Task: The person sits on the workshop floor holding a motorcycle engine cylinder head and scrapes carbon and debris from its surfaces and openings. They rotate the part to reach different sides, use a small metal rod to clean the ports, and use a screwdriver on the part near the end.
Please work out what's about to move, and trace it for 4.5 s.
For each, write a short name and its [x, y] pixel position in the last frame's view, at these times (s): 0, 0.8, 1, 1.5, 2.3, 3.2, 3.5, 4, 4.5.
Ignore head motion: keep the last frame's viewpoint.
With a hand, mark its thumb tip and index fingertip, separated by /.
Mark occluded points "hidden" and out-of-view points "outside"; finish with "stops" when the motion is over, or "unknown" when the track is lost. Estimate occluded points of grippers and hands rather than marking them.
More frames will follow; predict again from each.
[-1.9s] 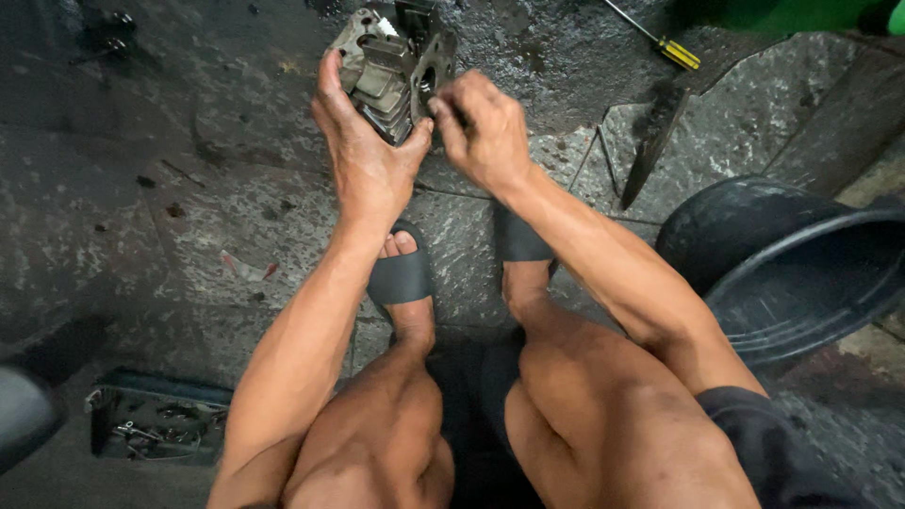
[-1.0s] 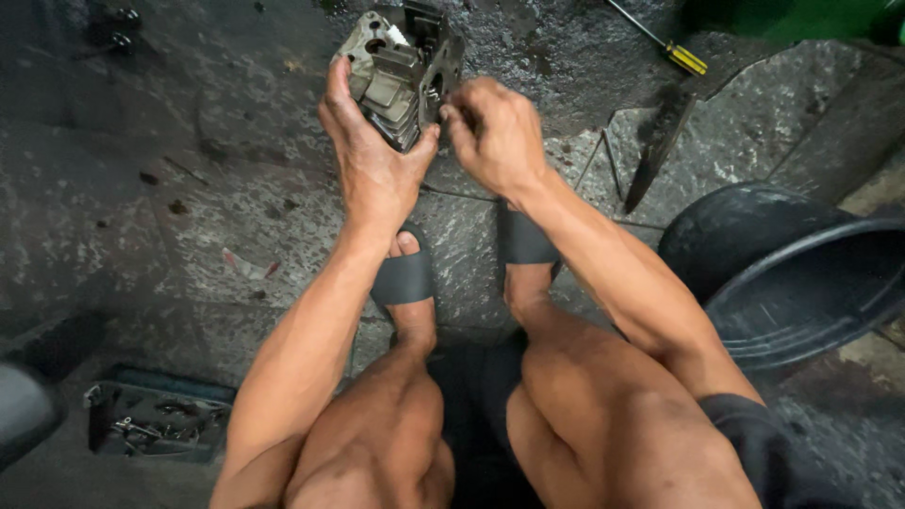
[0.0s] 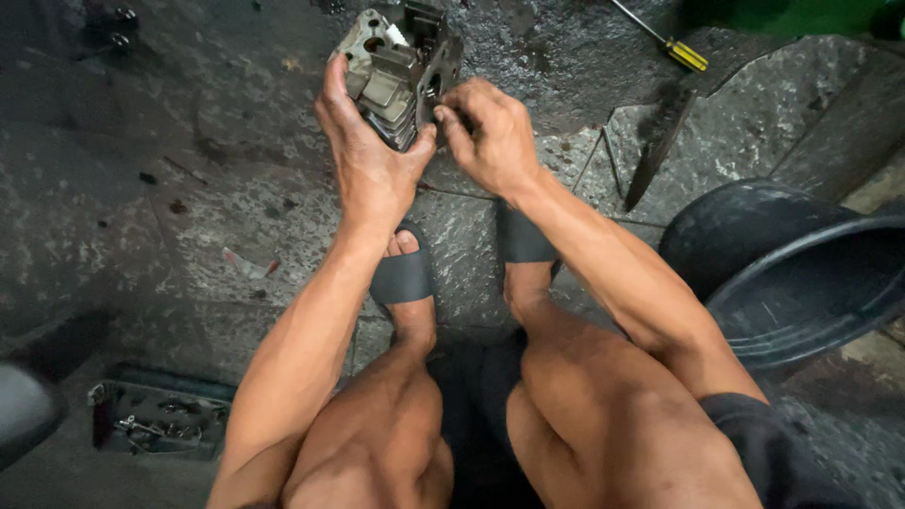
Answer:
right hand: [445, 109]/[449, 102] [452, 113]/[453, 108] [451, 113]/[454, 108] [444, 110]/[451, 106] [445, 112]/[451, 107] [448, 108]/[454, 102] [448, 104]/[453, 97] [445, 107]/[448, 104] [493, 112]/[493, 77]

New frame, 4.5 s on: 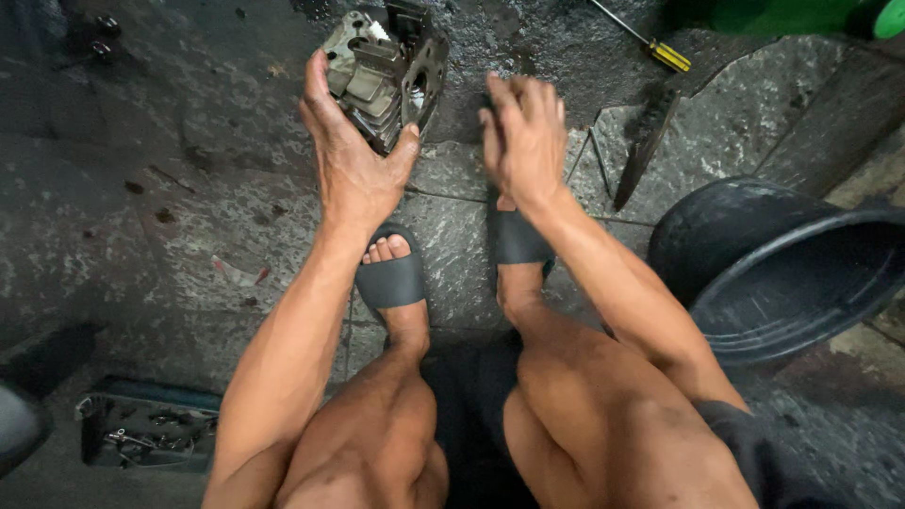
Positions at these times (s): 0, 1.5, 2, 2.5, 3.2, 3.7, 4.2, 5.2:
motorcycle engine cylinder head: [383, 75] [356, 51] [348, 50] [359, 44] [360, 45] [347, 50] [338, 52] [393, 59]
left hand: [408, 131]/[313, 60] [357, 77]/[273, 45] [331, 76]/[272, 50] [346, 68]/[280, 47] [353, 65]/[286, 45] [334, 75]/[271, 50] [326, 76]/[264, 51] [370, 93]/[325, 51]
right hand: [481, 114]/[479, 80] outside unknown

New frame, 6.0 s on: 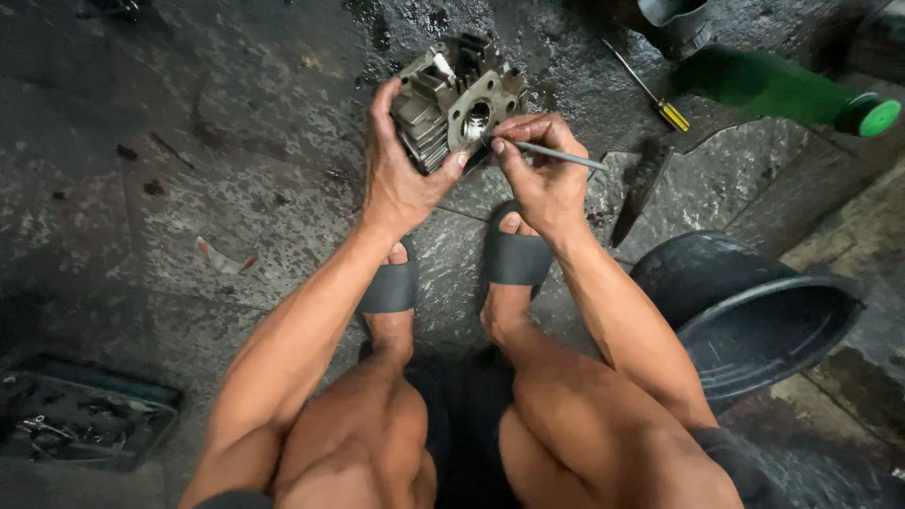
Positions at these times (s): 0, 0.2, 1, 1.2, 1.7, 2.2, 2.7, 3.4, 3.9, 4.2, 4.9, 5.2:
motorcycle engine cylinder head: [455, 105] [460, 106] [461, 101] [461, 104] [455, 100] [457, 105] [454, 117] [456, 120] [461, 113] [472, 101] [484, 89] [486, 91]
thin metal rod: [549, 151] [541, 159] [537, 155] [536, 163] [528, 161] [513, 182] [526, 173] [525, 175] [549, 168] [558, 154] [557, 142] [567, 126]
left hand: [462, 157]/[392, 80] [467, 156]/[399, 79] [465, 152]/[399, 75] [466, 153]/[399, 74] [459, 151]/[400, 71] [455, 159]/[399, 76] [456, 172]/[400, 93] [457, 173]/[403, 96] [462, 169]/[410, 89] [478, 152]/[421, 68] [493, 138]/[430, 53] [493, 136]/[431, 47]
right hand: [501, 142]/[515, 139] [499, 141]/[512, 142] [494, 141]/[503, 142] [495, 144]/[500, 144] [500, 153]/[496, 146] [488, 152]/[492, 152] [483, 165]/[496, 166] [486, 167]/[499, 165] [499, 157]/[509, 156] [520, 134]/[532, 137] [525, 123]/[533, 122] [527, 117]/[535, 116]

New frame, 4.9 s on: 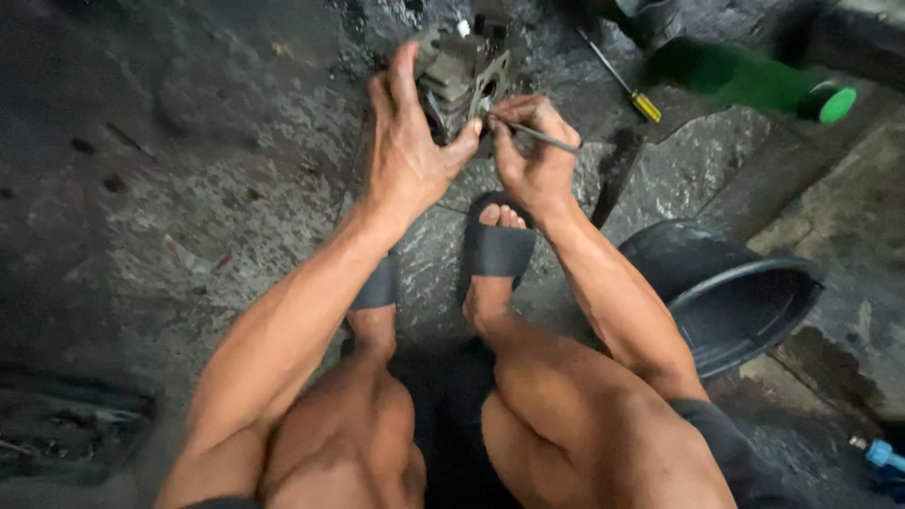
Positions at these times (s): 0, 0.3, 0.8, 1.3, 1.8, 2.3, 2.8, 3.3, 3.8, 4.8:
motorcycle engine cylinder head: [461, 79] [463, 81] [466, 76] [468, 76] [466, 79] [469, 80] [466, 81] [462, 77] [455, 76] [415, 117]
thin metal rod: [534, 133] [545, 116] [534, 134] [541, 120] [532, 137] [542, 120] [539, 129] [533, 134] [534, 115] [508, 122]
left hand: [471, 129]/[406, 42] [472, 127]/[407, 36] [474, 126]/[411, 34] [472, 128]/[411, 34] [471, 128]/[410, 35] [471, 131]/[415, 36] [469, 131]/[417, 34] [463, 126]/[405, 32] [457, 124]/[399, 34] [388, 94]/[385, 70]
right hand: [503, 114]/[511, 112] [505, 108]/[513, 107] [508, 111]/[516, 108] [508, 115]/[514, 112] [505, 118]/[509, 114] [511, 117]/[513, 111] [509, 118]/[512, 113] [502, 117]/[508, 113] [492, 117]/[496, 109] [464, 126]/[469, 117]

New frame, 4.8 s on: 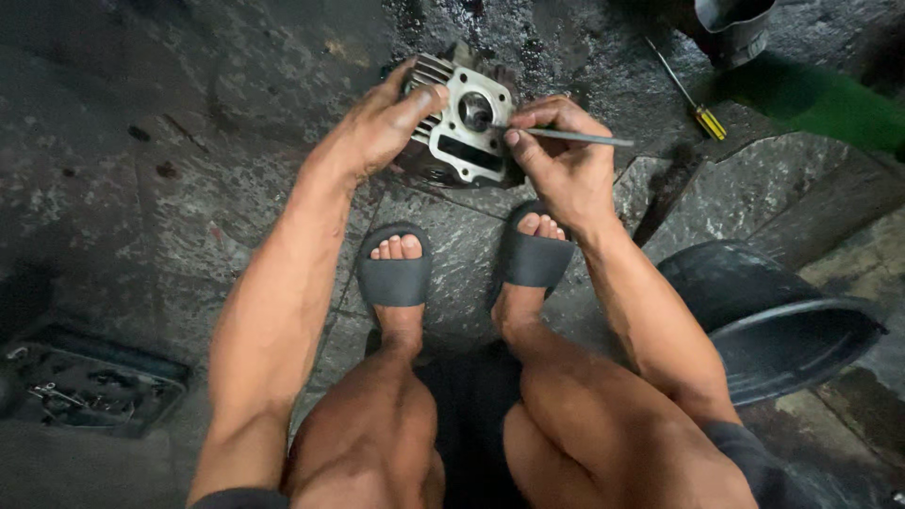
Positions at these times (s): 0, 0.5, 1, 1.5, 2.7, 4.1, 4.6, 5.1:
motorcycle engine cylinder head: [461, 120] [465, 114] [457, 119] [460, 116] [457, 115] [450, 120] [463, 115] [486, 104]
thin metal rod: [560, 134] [568, 122] [538, 127] [540, 107] [531, 140] [517, 141] [548, 120] [567, 96]
left hand: [437, 96]/[435, 67] [451, 114]/[405, 50] [445, 118]/[403, 59] [446, 118]/[407, 60] [444, 118]/[407, 61] [437, 126]/[402, 65] [455, 112]/[412, 47] [484, 99]/[439, 35]
right hand: [512, 135]/[518, 126] [515, 122]/[516, 114] [499, 122]/[502, 116] [499, 115]/[500, 113] [503, 122]/[501, 122] [488, 130]/[489, 130] [509, 110]/[512, 106] [535, 99]/[534, 95]

